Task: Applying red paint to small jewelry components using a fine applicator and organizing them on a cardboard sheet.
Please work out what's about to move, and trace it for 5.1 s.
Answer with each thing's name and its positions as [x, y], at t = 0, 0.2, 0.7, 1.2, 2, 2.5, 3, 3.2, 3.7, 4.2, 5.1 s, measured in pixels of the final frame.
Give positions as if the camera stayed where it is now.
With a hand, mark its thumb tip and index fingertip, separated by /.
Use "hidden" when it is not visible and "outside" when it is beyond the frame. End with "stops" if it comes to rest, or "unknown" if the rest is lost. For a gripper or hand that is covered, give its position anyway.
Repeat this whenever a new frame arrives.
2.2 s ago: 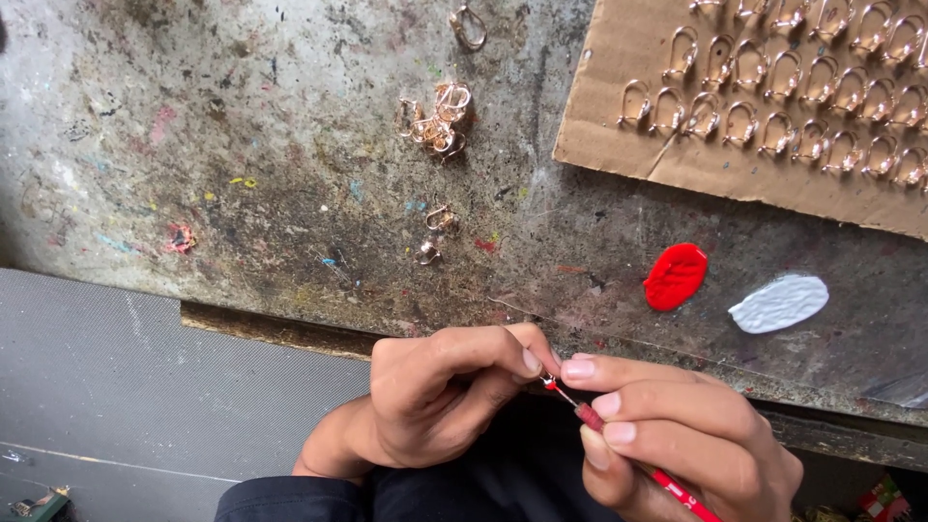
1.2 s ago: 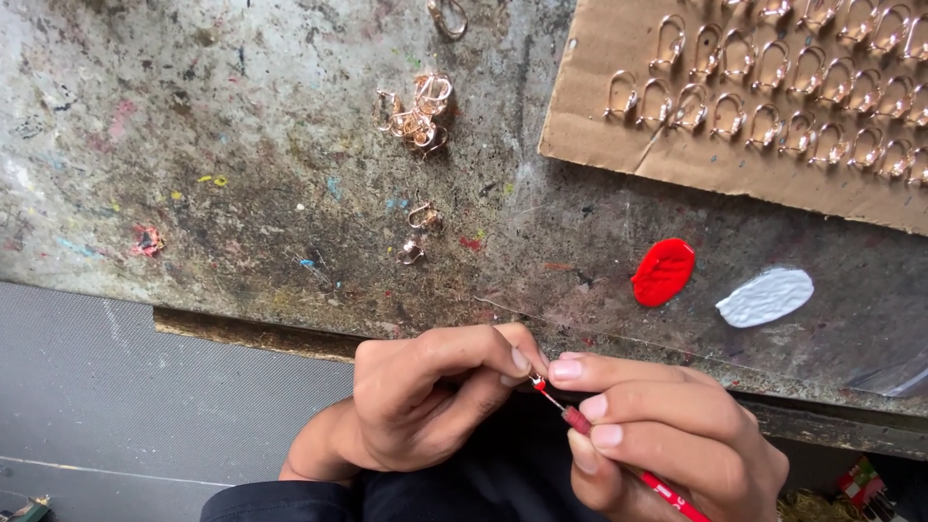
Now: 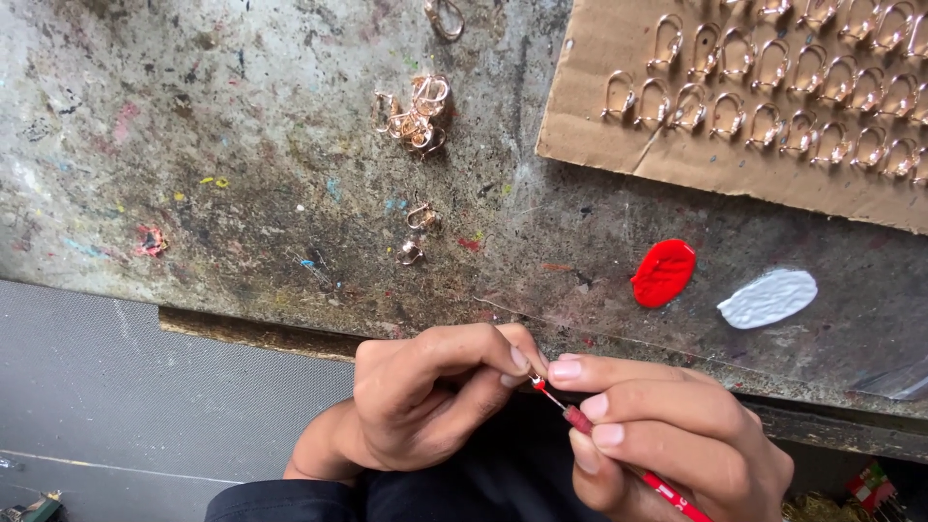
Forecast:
red fine-tipped paint applicator: [645, 476] [645, 477] [652, 477] [651, 474] [644, 475] [644, 477] [648, 478] [647, 485] outside outside outside
rose-gold earring clip: [535, 378] [536, 378] [536, 379] [537, 379] [533, 380] [533, 381] [534, 382] [533, 382] [542, 415] [602, 277] outside
left hand: [506, 371]/[511, 360] [507, 372]/[513, 360] [509, 371]/[511, 362] [511, 372]/[513, 360] [507, 370]/[509, 359] [506, 370]/[511, 362] [508, 369]/[513, 361] [506, 371]/[511, 360] [521, 406]/[529, 398] unknown
right hand: [577, 441]/[607, 438] [575, 438]/[605, 440] [581, 435]/[617, 437] [580, 433]/[614, 431] [578, 436]/[608, 441] [576, 440]/[604, 444] [579, 439]/[609, 439] [579, 446]/[603, 446] [641, 503]/[682, 503] [733, 504]/[763, 511] [759, 487]/[779, 499]

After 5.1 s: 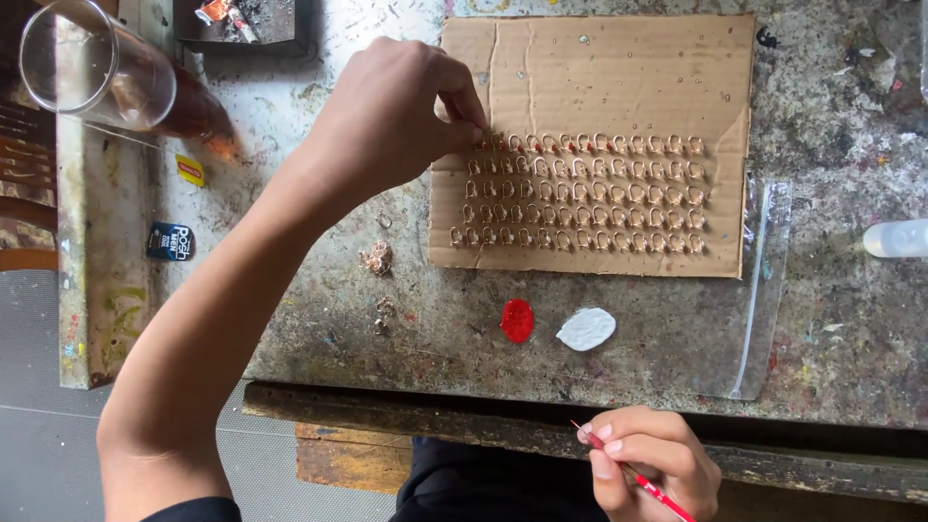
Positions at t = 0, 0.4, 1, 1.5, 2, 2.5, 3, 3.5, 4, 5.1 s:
red fine-tipped paint applicator: [638, 477] [644, 482] [639, 477] [617, 466] [565, 380] [553, 371] [552, 369] [549, 369] [557, 421] [533, 430]
rose-gold earring clip: [381, 323] [381, 323] [381, 323] [417, 353] [454, 384] [492, 416] [492, 403] [494, 401] [485, 392] [490, 404]
left hand: [466, 133]/[477, 129] [467, 132]/[478, 129] [380, 336]/[359, 298] [380, 364]/[383, 360] [475, 430]/[490, 430] [466, 412]/[470, 411] [471, 395]/[470, 389] [474, 391]/[470, 385] [459, 384]/[457, 374] [464, 390]/[459, 380]
right hand: [599, 444]/[611, 450] [602, 445]/[614, 451] [604, 446]/[617, 448] [574, 419]/[590, 443] [538, 354]/[551, 363] [529, 347]/[538, 358] [527, 348]/[539, 357] [526, 349]/[538, 357] [533, 412]/[535, 407] [494, 414]/[509, 407]

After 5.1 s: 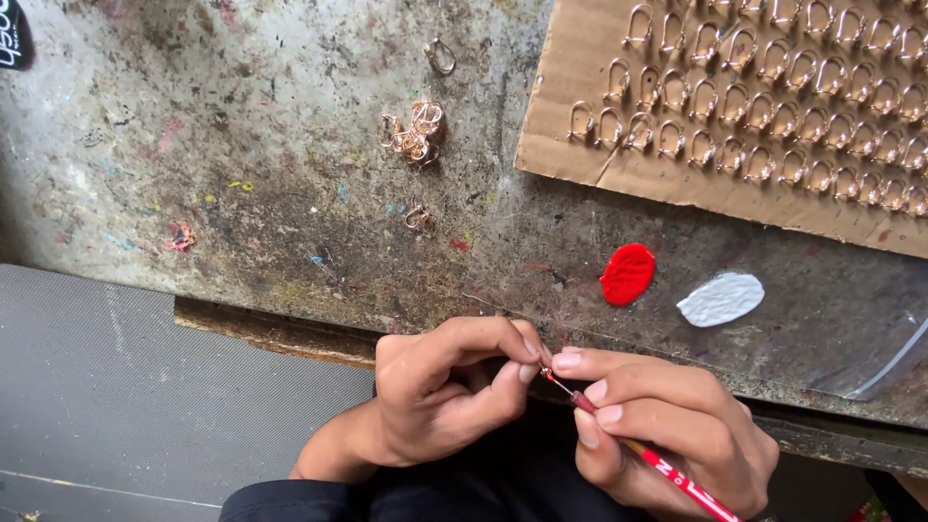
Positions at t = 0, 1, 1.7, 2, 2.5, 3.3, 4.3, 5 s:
red fine-tipped paint applicator: [648, 455] [716, 388] [656, 455] [652, 452] [645, 449] [641, 447] stops
right hand: [578, 413]/[607, 410] [660, 319]/[674, 332] [592, 411]/[615, 411] [586, 411]/[611, 408] [581, 411]/[608, 405] [583, 413]/[607, 407] [578, 414]/[607, 414] [576, 416]/[606, 411]

